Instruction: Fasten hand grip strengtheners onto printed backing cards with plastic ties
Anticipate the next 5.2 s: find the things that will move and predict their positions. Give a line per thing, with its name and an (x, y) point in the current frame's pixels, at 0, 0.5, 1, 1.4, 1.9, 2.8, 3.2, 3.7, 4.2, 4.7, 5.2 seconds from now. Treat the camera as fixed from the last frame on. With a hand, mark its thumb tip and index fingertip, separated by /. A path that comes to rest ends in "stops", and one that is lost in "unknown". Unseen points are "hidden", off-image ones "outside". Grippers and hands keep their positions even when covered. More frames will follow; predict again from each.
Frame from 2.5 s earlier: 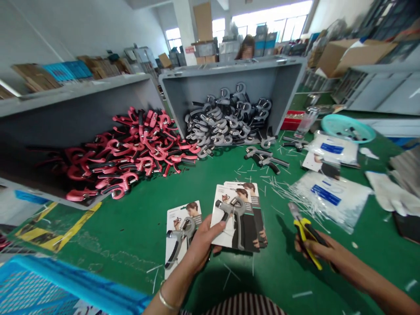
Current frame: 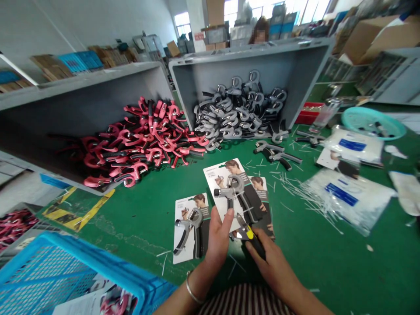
yellow and black cutting pliers: (251, 237) (286, 232) (289, 225) stops
gray hand gripper on backing card: (191, 227) (157, 228) (111, 228) stops
gray hand gripper on backing card: (234, 194) (186, 204) (141, 214) (139, 220) stops
printed backing card: (261, 199) (261, 199) (261, 199) (253, 204) (259, 201) (236, 202) (218, 212) (227, 217) (229, 219) (229, 229) (229, 220)
white plastic zip tie: hidden hidden hidden (284, 181) (259, 197) (267, 193) (236, 202) (237, 209) (232, 213) (229, 218) (231, 211)
right hand: (248, 242)/(246, 231) (280, 239)/(280, 233) (301, 192)/(296, 192) (288, 179)/(288, 182) (264, 198)/(265, 197) (257, 198)/(256, 201) (232, 204)/(230, 206) (234, 211)/(232, 212) stops

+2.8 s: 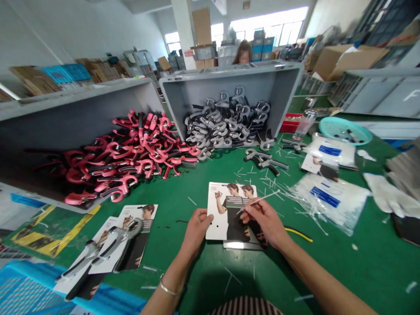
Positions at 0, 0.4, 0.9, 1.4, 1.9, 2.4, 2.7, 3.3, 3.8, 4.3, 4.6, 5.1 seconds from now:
printed backing card: (227, 212) (214, 224) (220, 230) (221, 232) (221, 242) (221, 232) (220, 232) (221, 228) (220, 230) (217, 228) (219, 227) (219, 222)
white plastic zip tie: (257, 200) (228, 211) (230, 218) (225, 223) (223, 228) (224, 220) (223, 221) (223, 221) (224, 221) (222, 223) (223, 220) (223, 217)
left hand: (213, 215)/(212, 213) (194, 221)/(200, 220) (217, 233)/(216, 229) (213, 241)/(220, 228) (211, 260)/(225, 250) (217, 235)/(221, 235) (217, 235)/(221, 234) (218, 236)/(220, 235) (212, 236)/(217, 235) (210, 236)/(215, 238) (213, 235)/(218, 236) (215, 229)/(219, 231)
right hand: (248, 206)/(247, 209) (225, 214)/(223, 215) (227, 220)/(225, 222) (229, 220)/(227, 221) (228, 223)/(226, 226) (229, 221)/(226, 222) (227, 221)/(225, 221) (227, 220)/(225, 220) (228, 220)/(226, 221) (226, 221)/(224, 223) (228, 218)/(226, 219) (230, 219)/(224, 219)

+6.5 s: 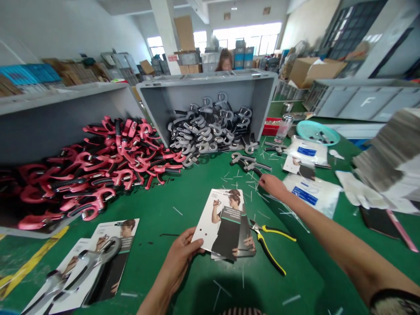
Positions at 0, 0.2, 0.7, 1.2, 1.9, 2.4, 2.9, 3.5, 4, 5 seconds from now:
printed backing card: (220, 225) (215, 224) (214, 244) (209, 255) (228, 257) (228, 275) (224, 279) (215, 291) (222, 304) (218, 233)
gray and black hand gripper: (255, 167) (255, 167) (255, 167) (255, 167) (255, 167) (255, 167) (255, 167) (255, 167) (255, 167) (253, 194)
white plastic zip tie: (259, 180) (257, 176) (237, 198) (221, 221) (227, 213) (228, 237) (222, 242) (201, 262) (205, 255) (222, 250)
left hand: (205, 237)/(205, 227) (199, 232)/(201, 227) (199, 235)/(203, 231) (207, 231)/(212, 225) (215, 239)/(214, 238) (202, 271)/(213, 258) (206, 246)/(213, 249) (205, 270)/(199, 238) (209, 253)/(208, 264) (194, 228)/(194, 219)
right hand: (260, 183)/(260, 184) (258, 180)/(258, 181) (243, 197)/(242, 201) (229, 222)/(225, 220) (227, 220)/(228, 221) (219, 226)/(221, 228) (215, 233)/(216, 234) (209, 266)/(211, 261) (217, 270)/(219, 269) (258, 198)/(262, 200)

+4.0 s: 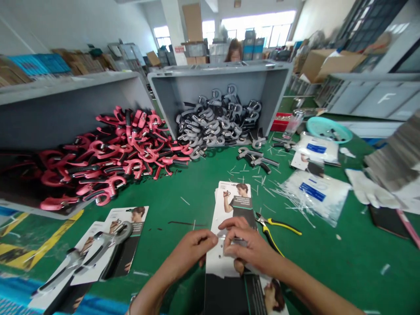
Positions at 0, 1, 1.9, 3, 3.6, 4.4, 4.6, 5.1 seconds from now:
printed backing card: (240, 278) (233, 219) stops
gray and black hand gripper: (262, 163) (262, 187) (233, 211) (234, 217) (235, 216) (234, 216) (234, 212) (232, 218)
white plastic zip tie: (220, 236) (237, 233) (237, 233) (237, 233) (237, 233) (237, 233) hidden hidden
left hand: (218, 239)/(217, 250) (203, 216)/(203, 208) (224, 207)/(230, 202) (235, 210)/(237, 212) (234, 210)/(237, 211) (235, 209)/(235, 213) (239, 230)/(242, 235) (225, 243)/(220, 235)
right hand: (227, 254)/(228, 254) (266, 191)/(269, 193) (241, 212)/(238, 202) (237, 213)/(237, 216) (236, 219)/(236, 225) (239, 213)/(237, 203) (238, 212)/(236, 201) (237, 245)/(235, 244)

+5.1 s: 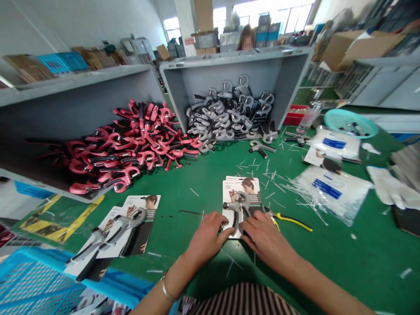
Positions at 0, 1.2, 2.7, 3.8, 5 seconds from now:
yellow and black cutting pliers: (282, 220) (282, 220) (282, 220) (268, 230) (264, 226)
printed backing card: (241, 210) (241, 210) (241, 209) (239, 214) (238, 218)
left hand: (233, 231)/(228, 225) (237, 223)/(239, 223) (243, 232)/(239, 217) (234, 216)/(232, 215) (228, 216)/(229, 213)
right hand: (244, 234)/(243, 234) (245, 219)/(245, 221) (241, 222)/(242, 225) (273, 242)/(261, 220) (267, 231)/(258, 224)

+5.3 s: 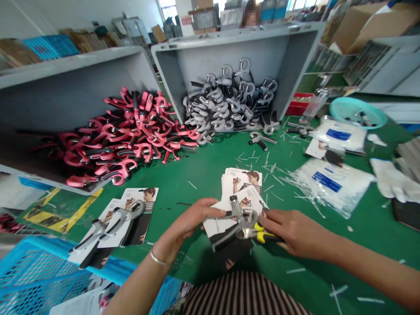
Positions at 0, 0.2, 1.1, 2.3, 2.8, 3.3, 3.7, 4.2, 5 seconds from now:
yellow and black cutting pliers: (264, 234) (247, 242) (240, 221) (281, 221) stops
printed backing card: (235, 225) (232, 176) (212, 179) (129, 201) stops
gray and black hand gripper: (240, 220) (232, 175) (218, 176) (117, 211) stops
white plastic zip tie: hidden hidden hidden hidden hidden (302, 170) (256, 186) (257, 189) (234, 193)
printed backing card: (243, 182) (243, 182) (243, 182) (244, 198) (243, 196) (247, 201) (248, 202) (239, 197) (214, 204)
stack of printed backing cards: (241, 191) (241, 191) (241, 191) (242, 203) (242, 199) (249, 204) (251, 204) (237, 192) (237, 192)
left hand: (227, 212)/(226, 212) (224, 186)/(224, 183) (215, 193)/(212, 185) (248, 174)/(253, 173) (245, 167)/(241, 168) (246, 175)/(250, 171) (251, 192)/(254, 190) (230, 202)/(227, 195) (209, 203)/(209, 195)
right hand: (271, 240)/(255, 231) (253, 246)/(242, 234) (234, 228)/(231, 227) unknown

